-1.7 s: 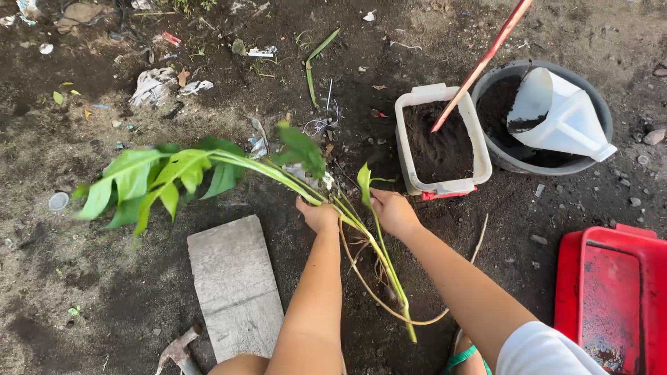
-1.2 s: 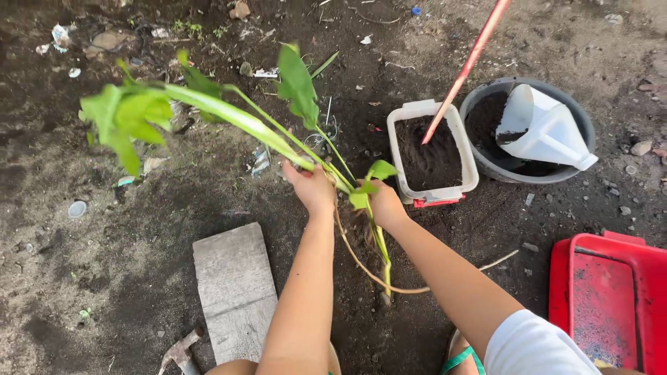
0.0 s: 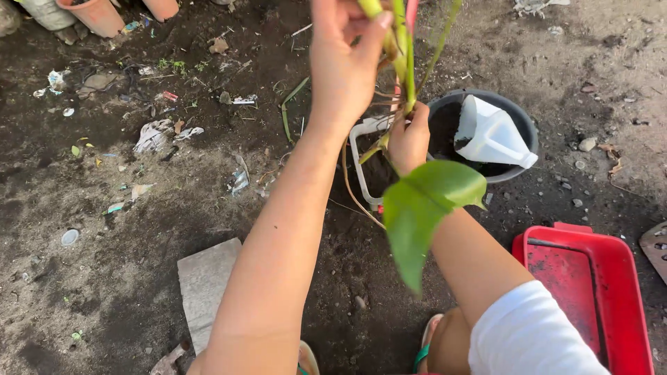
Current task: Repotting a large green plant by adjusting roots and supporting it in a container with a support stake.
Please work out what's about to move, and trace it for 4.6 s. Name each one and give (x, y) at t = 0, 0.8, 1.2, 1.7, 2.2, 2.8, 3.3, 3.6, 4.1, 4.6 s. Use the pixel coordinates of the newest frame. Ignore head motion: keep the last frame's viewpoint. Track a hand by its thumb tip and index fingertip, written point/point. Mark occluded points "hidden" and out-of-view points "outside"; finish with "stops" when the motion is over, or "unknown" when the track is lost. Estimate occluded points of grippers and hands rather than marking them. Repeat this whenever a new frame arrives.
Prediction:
large green plant with roots: (394, 42) (421, 53) (411, 57) (413, 45) (435, 47) (513, 13) (435, 20) (418, 20) (413, 25) (414, 35)
red support stake: (411, 19) (411, 19) (411, 19) (411, 19) (411, 19) (411, 19) (411, 19) outside (402, 82) (390, 96)
left hand: (383, 14)/outside (423, 45)/outside (412, 54)/(396, 9) (421, 41)/(409, 2) (437, 60)/(434, 37) (500, 39)/outside (435, 21)/outside (419, 26)/outside (414, 24)/outside (412, 28)/outside
right hand: (400, 112)/(410, 103) (415, 119)/(414, 116) (412, 122)/(411, 116) (415, 121)/(418, 111) (410, 111)/(420, 100) (428, 107)/(434, 106) (414, 127)/(424, 109) (410, 126)/(419, 106) (407, 131)/(412, 110) (409, 135)/(413, 110)

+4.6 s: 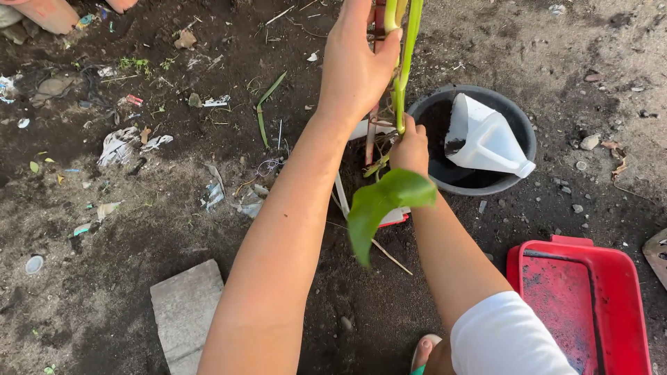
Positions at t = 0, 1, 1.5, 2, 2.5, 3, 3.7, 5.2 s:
large green plant with roots: (400, 31) (409, 61) (406, 55) (399, 53) (401, 53) (401, 54) (397, 43) (431, 47)
red support stake: (374, 115) (399, 46) (388, 36) (378, 22) outside outside outside (375, 7)
white rectangular container of soil: (367, 173) (374, 165) (372, 170) (369, 168) (375, 172) (374, 179) (373, 174) (383, 173)
left hand: (397, 29)/outside (415, 12)/(416, 7) (409, 31)/(397, 26) (398, 24)/(389, 22) (396, 33)/(376, 20) (398, 37)/(393, 14) (386, 53)/(378, 29) (340, 87)/(346, 78)
right hand: (400, 139)/(403, 112) (388, 159)/(396, 154) (384, 162)/(390, 161) (383, 155)/(386, 149) (383, 171)/(382, 151) (375, 157)/(372, 158) (380, 157)/(368, 142) (392, 72)/(405, 81)

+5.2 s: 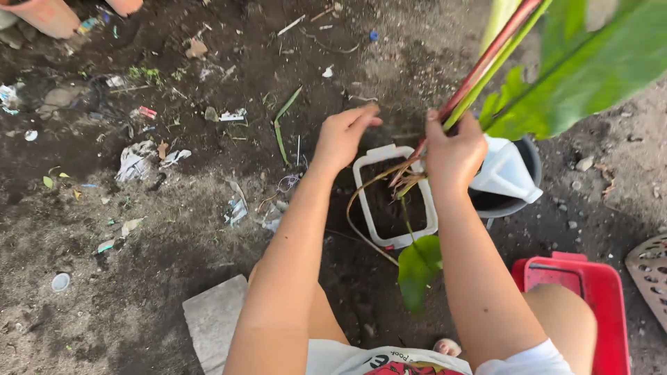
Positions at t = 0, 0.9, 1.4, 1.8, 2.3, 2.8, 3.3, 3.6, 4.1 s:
large green plant with roots: (475, 92) (491, 66) (486, 62) (482, 65) (474, 49) (455, 64) (459, 77) (470, 81) (462, 81)
red support stake: (464, 92) (489, 53) (492, 41) (503, 14) (483, 15) (455, 16) (459, 26) (450, 30) (464, 37)
thin white string: hidden (306, 160) (306, 161) (356, 128) hidden hidden hidden hidden hidden
left hand: (370, 117)/(375, 106) (306, 172)/(305, 166) (304, 170)/(304, 170) (352, 130)/(352, 131) (404, 97)/(418, 89) (453, 106)/(444, 95) (438, 117)/(451, 92) (429, 127)/(437, 108) (455, 149)/(455, 122)
right hand: (432, 112)/(444, 121) (449, 77)/(456, 81) (441, 79)/(448, 81) (437, 92)/(447, 100) (430, 108)/(437, 116) (462, 113)/(463, 88) (444, 124)/(453, 97) (443, 127)/(462, 109) (459, 128)/(451, 113)

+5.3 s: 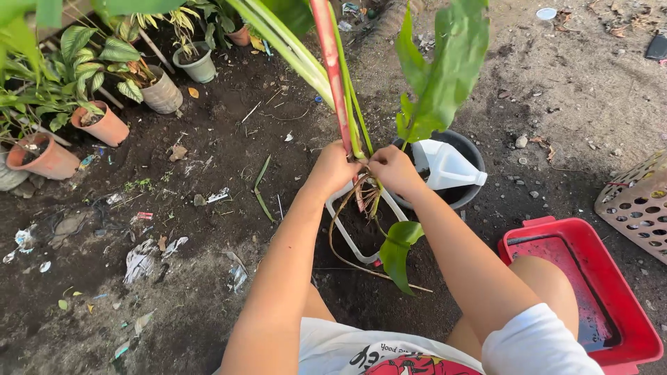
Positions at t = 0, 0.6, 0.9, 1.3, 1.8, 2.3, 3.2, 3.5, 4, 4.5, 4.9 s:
large green plant with roots: (354, 127) (359, 131) (362, 135) (360, 132) (368, 125) (380, 117) (377, 112) (378, 104) (368, 102) (367, 102) (370, 115)
red support stake: (340, 104) (345, 109) (349, 115) (347, 112) (356, 111) (372, 107) (367, 91) (369, 90) (360, 92) (366, 97) (372, 110)
left hand: (365, 163)/(362, 154) (357, 165)/(355, 156) (360, 168)/(356, 162) (354, 158)/(351, 157) (358, 151)/(358, 152) (361, 157)/(360, 149) (356, 156)/(359, 149) (368, 163)/(370, 158) (366, 162)/(368, 157) (345, 159)/(347, 156) (360, 160)/(362, 155)
right hand: (366, 163)/(373, 165) (372, 169)/(371, 177) (373, 161)/(370, 171) (361, 175)/(363, 171) (363, 187)/(361, 178) (366, 173)/(359, 164) (368, 173)/(355, 164) (366, 159)/(362, 156) (363, 157)/(361, 157) (364, 155)/(359, 151) (370, 164)/(363, 148)

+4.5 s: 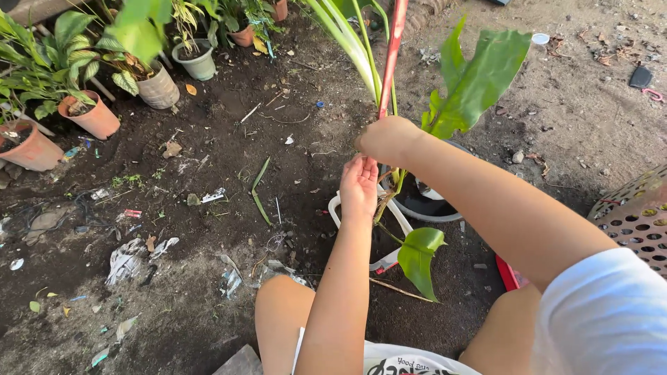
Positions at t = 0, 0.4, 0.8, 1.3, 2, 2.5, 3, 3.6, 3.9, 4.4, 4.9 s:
large green plant with roots: (384, 104) (388, 117) (386, 138) (361, 144) (414, 134) (418, 144) (405, 138) (403, 136) (403, 141) (396, 139) (381, 138)
red support stake: (385, 99) (395, 110) (384, 112) (376, 117) (386, 119) (398, 117) (398, 119) (399, 118) (399, 121) (392, 119) (372, 118)
left hand: (357, 160)/(359, 157) (373, 161)/(374, 156) (378, 168)/(375, 165) (373, 177)/(369, 172) (380, 165)/(378, 165) (388, 161)/(384, 161) (378, 165)/(380, 166) (386, 178)/(387, 171) (388, 187)/(391, 183) (382, 179)/(380, 182) (384, 173)/(378, 175)
right hand: (379, 156)/(374, 151) (390, 163)/(384, 148) (409, 172)/(412, 167) (379, 173)/(380, 174) (410, 159)/(409, 160) (407, 180)/(404, 183) (398, 171)/(395, 170) (398, 174)/(398, 174) (393, 176)/(392, 180) (386, 177)/(387, 176) (383, 186)/(384, 181)

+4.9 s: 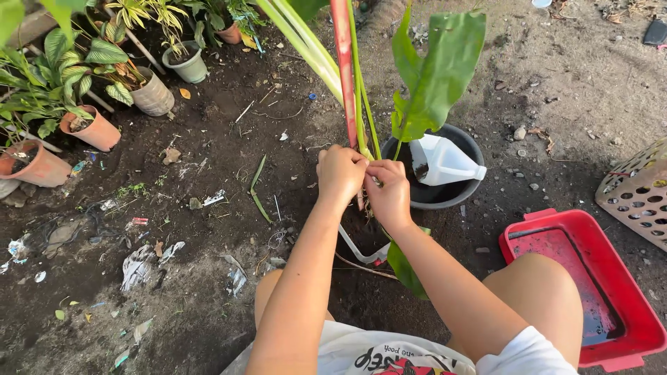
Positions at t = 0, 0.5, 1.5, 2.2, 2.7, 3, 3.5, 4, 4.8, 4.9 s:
large green plant with roots: (361, 125) (357, 123) (353, 124) (350, 125) (350, 126) (346, 123) (346, 117) (351, 121) stops
red support stake: (349, 104) (344, 102) (339, 102) (332, 92) (332, 90) (327, 81) (326, 73) (333, 78) (333, 85) (332, 86)
left hand: (366, 161)/(362, 163) (361, 161)/(356, 160) (362, 173)/(359, 167) (358, 175)/(356, 170) (357, 168)/(353, 167) (354, 169)/(350, 165) (353, 168)/(349, 165) (344, 160)/(342, 159) (342, 159)/(338, 159) (349, 161)/(346, 162)
right hand: (365, 175)/(366, 169) (368, 171)/(368, 164) (364, 160)/(363, 156) (366, 169)/(365, 146) (362, 171)/(364, 164) (364, 168)/(364, 163) (363, 167)/(363, 164) (370, 158)/(370, 157) stops

